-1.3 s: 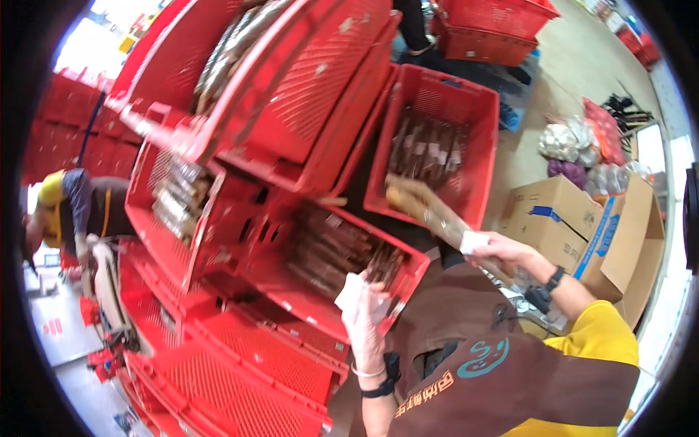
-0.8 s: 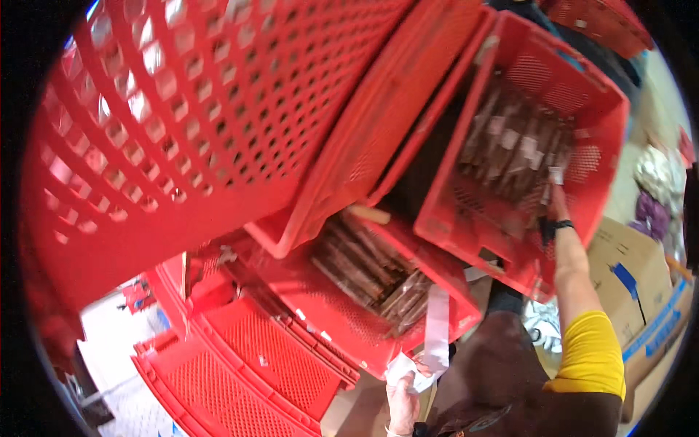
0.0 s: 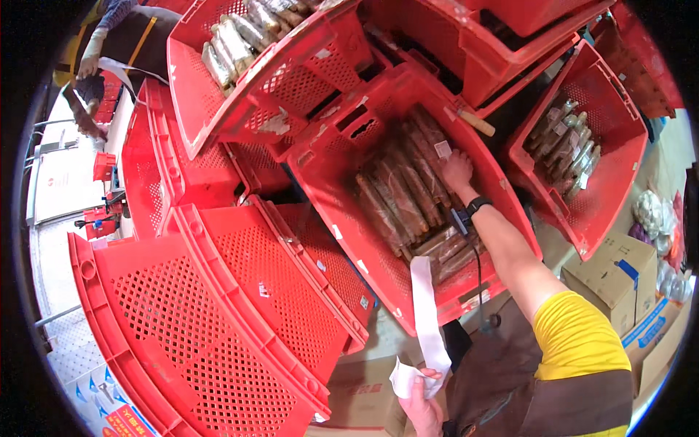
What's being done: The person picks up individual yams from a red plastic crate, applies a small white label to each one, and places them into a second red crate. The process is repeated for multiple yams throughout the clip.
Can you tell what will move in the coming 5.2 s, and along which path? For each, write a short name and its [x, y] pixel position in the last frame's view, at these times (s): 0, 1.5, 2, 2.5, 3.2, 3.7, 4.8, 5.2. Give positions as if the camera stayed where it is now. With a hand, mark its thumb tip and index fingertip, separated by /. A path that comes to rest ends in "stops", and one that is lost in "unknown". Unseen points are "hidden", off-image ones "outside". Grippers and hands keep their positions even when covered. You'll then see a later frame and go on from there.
plastic-wrapped yam pack: [437, 151] [610, 211] [576, 166] [580, 176] [580, 176] hidden hidden hidden
white label backing strip: [430, 344] [501, 317] [490, 300] [421, 327] [472, 335] [507, 354] [478, 372] [463, 372]
small white label: hidden hidden hidden hidden hidden [452, 262] [464, 255] [503, 239]
left hand: [419, 380]/[417, 369] [526, 321]/[525, 304] [483, 294]/[478, 288] [447, 349]/[450, 337] [510, 339]/[517, 331] [501, 391]/[507, 381] [483, 383]/[485, 371] [461, 381]/[467, 366]
right hand: [440, 159]/[456, 151] [610, 214]/[595, 203] [577, 161]/[573, 162] [494, 309]/[476, 299] [518, 331]/[504, 333] [470, 257]/[456, 258] [450, 279]/[436, 270] [448, 270]/[428, 254]

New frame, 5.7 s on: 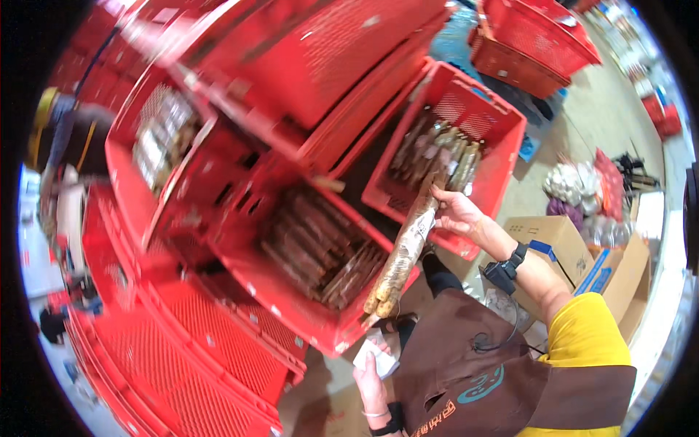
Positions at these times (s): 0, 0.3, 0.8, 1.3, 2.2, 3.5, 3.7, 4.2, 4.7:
plastic-wrapped yam pack: [408, 246] [427, 174] [421, 148] hidden hidden hidden hidden hidden hidden
white label backing strip: [377, 354] [380, 353] [383, 384] [384, 373] [330, 352] stops
left hand: [370, 353]/[373, 342] [383, 345]/[383, 340] [360, 392]/[366, 392] [372, 380]/[358, 381] [388, 350]/[390, 345] [410, 342]/[398, 318] [421, 312]/[412, 295] [406, 311]/[400, 306] [398, 319]/[393, 315]
right hand: [434, 187]/[426, 192] [446, 137]/[442, 141] [435, 118]/[434, 113] [410, 362]/[393, 360] [438, 269]/[438, 269] [426, 302]/[425, 299] [431, 300]/[431, 297] [436, 269]/[431, 271] [443, 271]/[441, 271]

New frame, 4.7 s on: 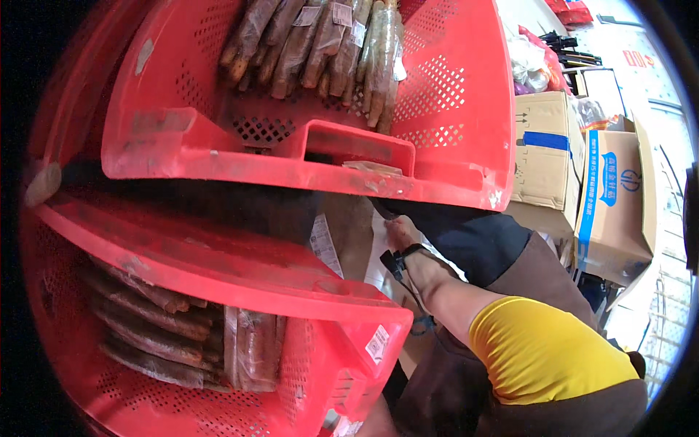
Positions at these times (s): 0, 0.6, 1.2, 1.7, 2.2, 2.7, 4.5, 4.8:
strip of printed white labels: [324, 243] [386, 378] outside outside outside outside outside outside
small white label: hidden hidden hidden hidden [161, 421] [132, 350] stops
left hand: [360, 320]/[347, 316] [401, 436]/[352, 436] unknown
right hand: [383, 215]/[380, 216] [387, 346]/[382, 341] unknown

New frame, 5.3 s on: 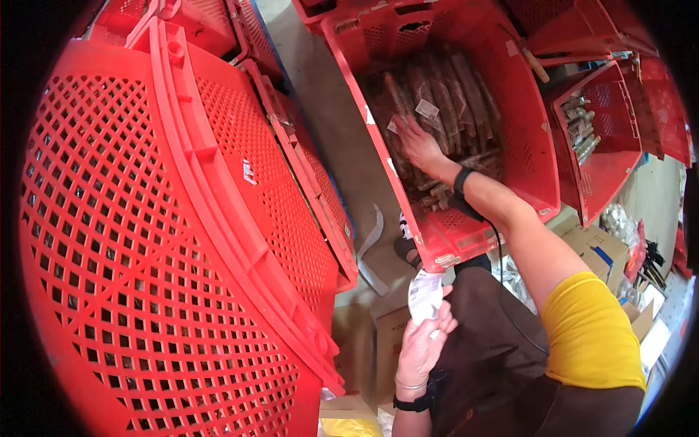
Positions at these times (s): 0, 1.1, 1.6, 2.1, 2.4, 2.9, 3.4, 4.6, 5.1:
plastic-wrapped yam pack: [400, 126] [419, 143] [615, 213] [594, 156] [568, 142] [581, 150] stops
plastic-wrapped yam pack: [427, 113] [427, 113] [427, 113] [427, 113] [427, 113] [427, 113] [410, 124] [611, 168] [527, 148]
strip of printed white labels: [425, 297] [428, 313] [497, 343] [555, 263] [529, 269] [417, 316] [398, 308] [518, 266] [499, 264]
small white label: [427, 109] [427, 109] [427, 109] [427, 109] [427, 109] [427, 109] [406, 115] [623, 165] [530, 152]
small white label: [394, 126] [426, 149] [609, 211] hidden hidden hidden hidden hidden hidden
left hand: [439, 319]/[448, 289] [438, 323]/[446, 303] [504, 345]/[505, 323] [558, 248]/[550, 245] [529, 259]/[514, 250] [414, 327]/[403, 311] [397, 355]/[399, 344] [527, 267]/[501, 244] [507, 266]/[491, 260]
right hand: [407, 145]/[404, 132] [429, 153]/[419, 140] [598, 232]/[618, 194] [599, 151]/[592, 147] [571, 134]/[569, 135] [511, 146]/[504, 137] [403, 115]/[425, 117] [614, 165]/[602, 157] [523, 153]/[523, 149]

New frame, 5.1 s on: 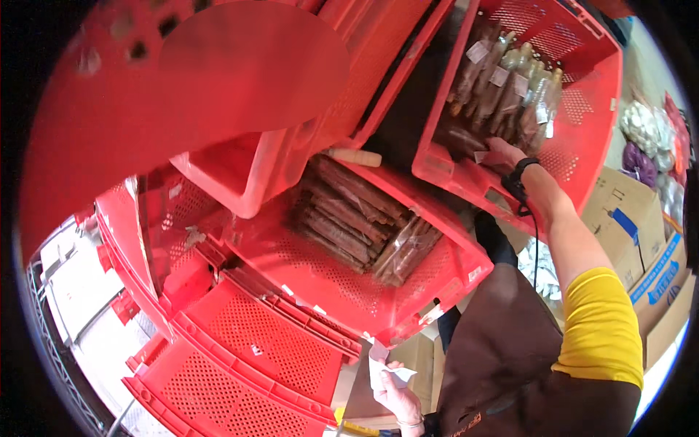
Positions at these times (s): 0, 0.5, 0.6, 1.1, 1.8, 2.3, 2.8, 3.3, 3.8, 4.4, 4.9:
plastic-wrapped yam pack: [481, 150] hidden hidden hidden hidden hidden hidden hidden [494, 163] hidden hidden
plastic-wrapped yam pack: [411, 252] [411, 252] [411, 252] [411, 252] [411, 252] [419, 242] [401, 257] [399, 325] [557, 164] [495, 143] hidden
strip of printed white labels: [384, 368] [387, 363] [387, 368] [409, 369] [439, 366] [440, 369] [427, 376] [400, 401] [413, 394] [420, 381] [415, 384]
small white label: hidden hidden hidden hidden hidden [419, 244] [404, 254] [418, 344] [472, 213] [490, 140] hidden
left hand: [384, 373]/[384, 362] [400, 368]/[400, 357] [400, 376]/[403, 366] [435, 376]/[440, 366] [453, 375]/[445, 360] [451, 378]/[445, 364] [431, 388]/[435, 373] [399, 410]/[405, 392] [392, 398]/[391, 384] [411, 396]/[408, 381] [430, 381]/[433, 371]
right hand: [474, 164]/[478, 152] [432, 316]/[414, 304] [402, 376]/[378, 365] [425, 370]/[422, 369] [421, 259]/[398, 261] [429, 251]/[408, 234] [415, 268]/[396, 246] [418, 364]/[399, 325] [577, 139]/[556, 140] [491, 154]/[494, 137] [429, 390]/[404, 380]

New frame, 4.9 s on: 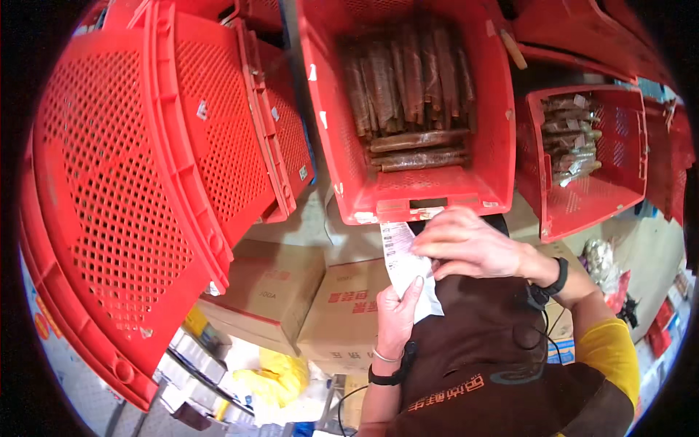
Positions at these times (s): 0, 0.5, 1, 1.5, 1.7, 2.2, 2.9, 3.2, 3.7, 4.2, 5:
plastic-wrapped yam pack: [418, 140] [418, 140] [418, 140] [408, 143] [394, 152] [570, 226] [540, 146] [530, 145] hidden hidden hidden
strip of printed white labels: [408, 271] [412, 270] [400, 270] [387, 272] [387, 279] [396, 273] [443, 265] [422, 277] [411, 265] [409, 264] [422, 262]
small white label: hidden hidden hidden hidden hidden hidden hidden hidden hidden [417, 212] [398, 158]
left hand: [421, 278]/[427, 267] [421, 291]/[428, 278] [407, 285]/[411, 271] [393, 286]/[394, 272] [391, 288]/[391, 272] [402, 278]/[402, 257] [447, 253]/[434, 227] [425, 273]/[415, 255] [417, 267]/[420, 254] [421, 279]/[430, 268] [434, 278]/[443, 262]
right hand: [441, 280]/[421, 250] [415, 143]/[407, 136] [432, 160]/[415, 144] [413, 157]/[408, 138] [400, 171]/[391, 144] [563, 234]/[603, 188] [539, 153]/[549, 146] [525, 159]/[543, 143] [442, 249]/[426, 230] [418, 211]/[414, 217] [417, 163]/[407, 157]

